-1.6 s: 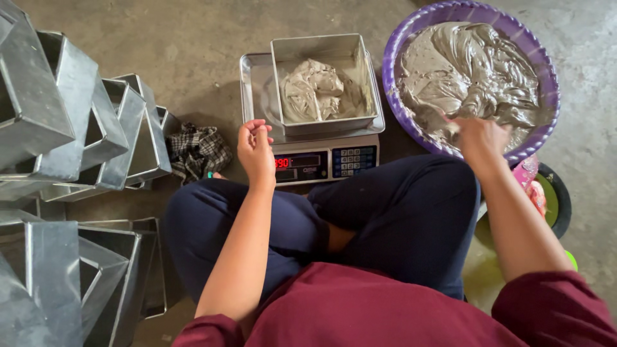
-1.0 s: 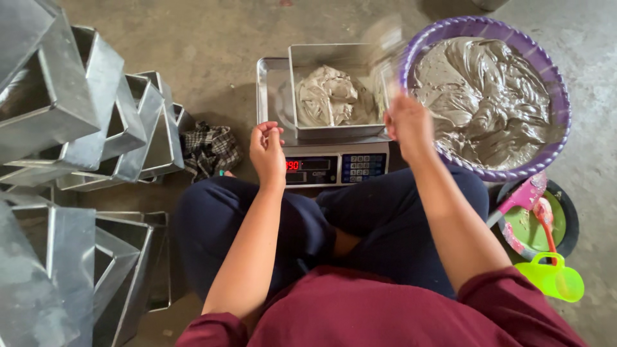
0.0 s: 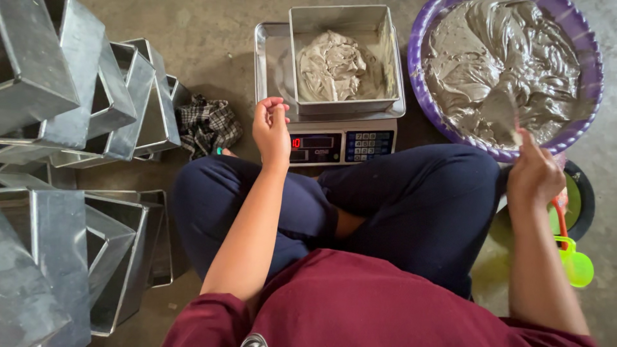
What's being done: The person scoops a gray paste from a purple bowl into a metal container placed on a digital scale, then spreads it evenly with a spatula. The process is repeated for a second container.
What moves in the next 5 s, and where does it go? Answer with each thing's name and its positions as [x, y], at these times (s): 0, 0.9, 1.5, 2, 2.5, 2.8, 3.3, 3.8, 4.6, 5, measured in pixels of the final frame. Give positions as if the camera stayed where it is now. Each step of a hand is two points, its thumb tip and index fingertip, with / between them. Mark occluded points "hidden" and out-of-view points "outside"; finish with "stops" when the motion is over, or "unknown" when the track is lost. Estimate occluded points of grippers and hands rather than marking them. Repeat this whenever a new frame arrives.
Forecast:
white plastic spatula: [509, 127] [339, 93] [345, 78] [380, 92] [388, 74] [349, 69] [376, 73] [372, 44] [334, 44] [330, 45]
left hand: [280, 107]/[282, 102] [279, 107]/[281, 102] [280, 108]/[282, 104] [278, 109]/[281, 105] [279, 109]/[280, 105] [277, 109]/[279, 105] [282, 104]/[286, 102] [276, 102]/[285, 101] [281, 97]/[291, 97] [284, 97]/[294, 98]
right hand: [522, 156]/[519, 144] [358, 97]/[355, 93] [358, 88]/[354, 80] [393, 95]/[389, 87] [396, 79]/[396, 70] [363, 76]/[360, 64] [387, 84]/[385, 69] [387, 47]/[389, 41] [348, 53]/[345, 42] [349, 51]/[348, 44]

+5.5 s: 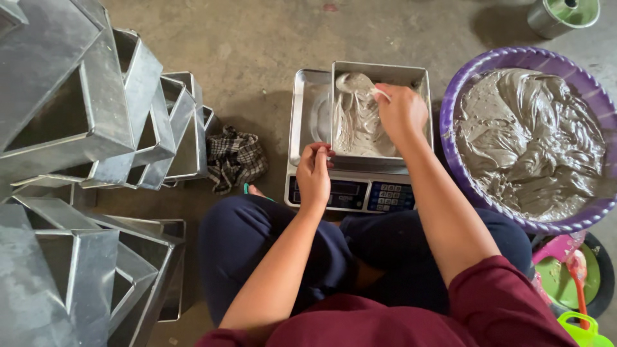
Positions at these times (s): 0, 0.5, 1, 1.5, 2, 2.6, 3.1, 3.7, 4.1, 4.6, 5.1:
white plastic spatula: [368, 90] [370, 137] [371, 112] [380, 138] [386, 101] [400, 101] [406, 93] [411, 97] [426, 140] [414, 123] [394, 136]
left hand: [322, 147]/[329, 146] [327, 151]/[330, 149] [325, 152]/[328, 149] [328, 149]/[331, 146] stops
right hand: [374, 97]/[375, 88] [380, 141]/[377, 133] [382, 119]/[375, 110] [398, 140]/[392, 128] [400, 109]/[396, 101] [410, 111]/[406, 103] [417, 104]/[414, 94] [425, 108]/[420, 98] [440, 143]/[436, 136] [430, 132]/[431, 128] [416, 143]/[409, 150]

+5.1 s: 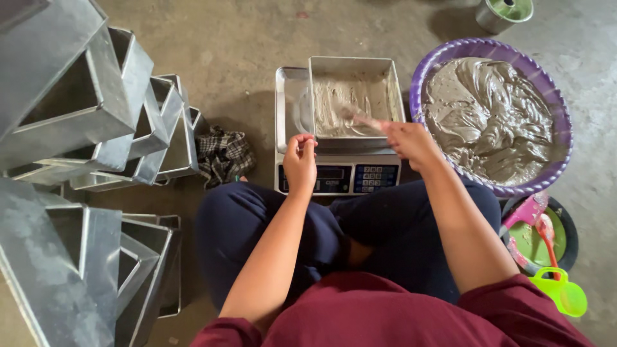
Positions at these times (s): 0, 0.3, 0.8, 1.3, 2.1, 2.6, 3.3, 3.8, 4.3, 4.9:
white plastic spatula: [366, 120] [536, 81] [514, 168] [511, 156] [453, 48] [477, 37] [426, 54] [311, 96] [128, 234] [105, 278]
square metal baking pan: [355, 101] [355, 101] [355, 101] [355, 101] [367, 74] [387, 61] [415, 42] stops
left hand: [310, 141]/[313, 139] [299, 142]/[303, 140] [298, 145]/[302, 143] [313, 135]/[304, 129] [317, 90]/[311, 88] unknown
right hand: [386, 124]/[381, 132] [536, 114]/[545, 98] [529, 193]/[525, 181] [518, 176]/[518, 162] [449, 72]/[445, 61] [465, 57]/[465, 42] [421, 75]/[422, 64] [314, 116]/[306, 128] [134, 240]/[135, 258] [102, 260]/[106, 282]

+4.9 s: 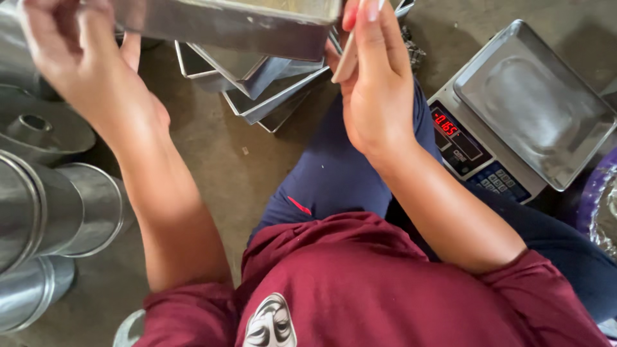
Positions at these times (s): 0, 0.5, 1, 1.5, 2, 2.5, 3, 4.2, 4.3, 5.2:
white plastic spatula: [359, 29] outside outside outside outside outside outside [605, 244] outside outside
square metal baking pan: [227, 17] [482, 71] [578, 129] [571, 123] [599, 120] stops
left hand: [85, 4]/outside [416, 102]/[405, 70] [523, 132]/[523, 112] [501, 125]/[504, 109] [505, 216]/[502, 215] [497, 216]/[489, 213] [539, 178]/[551, 176] [496, 111]/[500, 101] [496, 112]/[501, 101] [499, 122]/[505, 113]
right hand: [378, 9]/[354, 34] outside outside [606, 194]/[590, 191] outside outside outside [615, 252]/[607, 255] outside/[612, 235] outside

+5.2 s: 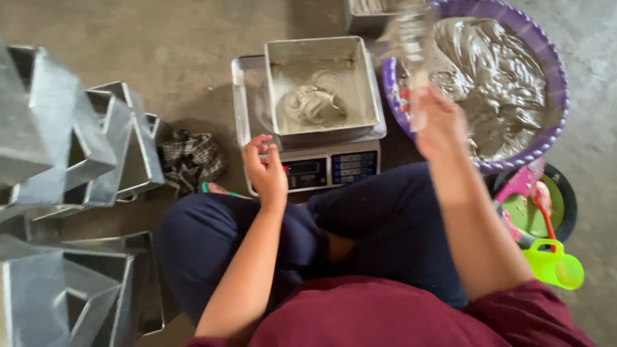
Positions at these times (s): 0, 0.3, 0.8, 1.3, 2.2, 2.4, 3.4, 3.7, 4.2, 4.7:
white plastic spatula: [416, 63] [464, 146] [469, 132] [448, 140] [329, 83] [376, 46] [457, 145] [448, 99] [336, 85] [508, 89]
left hand: [274, 146]/[270, 138] [275, 143]/[272, 137] [279, 146]/[276, 137] [282, 146]/[279, 138] [280, 146]/[278, 140] [283, 148]/[281, 142] [289, 148]/[286, 141] [288, 149]/[285, 142] [284, 148]/[279, 141] [292, 148]/[289, 140]
right hand: [420, 94]/[414, 86] [497, 157]/[486, 146] [487, 132]/[485, 134] [459, 144]/[463, 143] [345, 100]/[341, 90] [380, 91]/[376, 87] [472, 149]/[471, 147] [448, 105]/[444, 100] [350, 100]/[350, 84] [501, 123]/[506, 109]

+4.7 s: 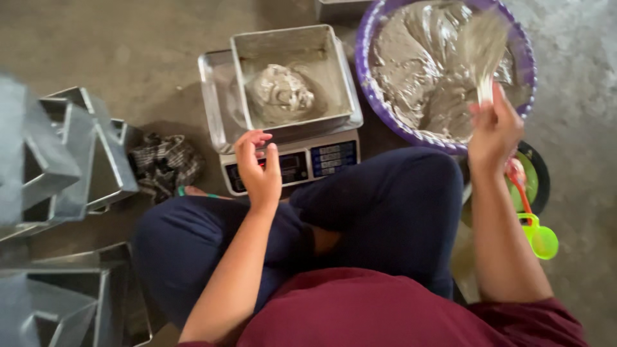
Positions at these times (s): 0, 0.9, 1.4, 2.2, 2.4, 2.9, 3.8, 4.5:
white plastic spatula: [484, 72] [445, 120] [418, 79] [308, 41] [401, 50] [464, 123] [419, 106] [325, 90]
left hand: [273, 147]/[270, 139] [274, 146]/[272, 138] [272, 148]/[269, 140] [260, 150]/[256, 143] [253, 148]/[247, 140] stops
right hand: [479, 106]/[483, 93] [465, 122]/[463, 123] [423, 84]/[418, 84] [320, 74]/[312, 62] [400, 56]/[402, 42] [484, 144]/[478, 134] [431, 108]/[430, 106] [340, 102]/[340, 92]

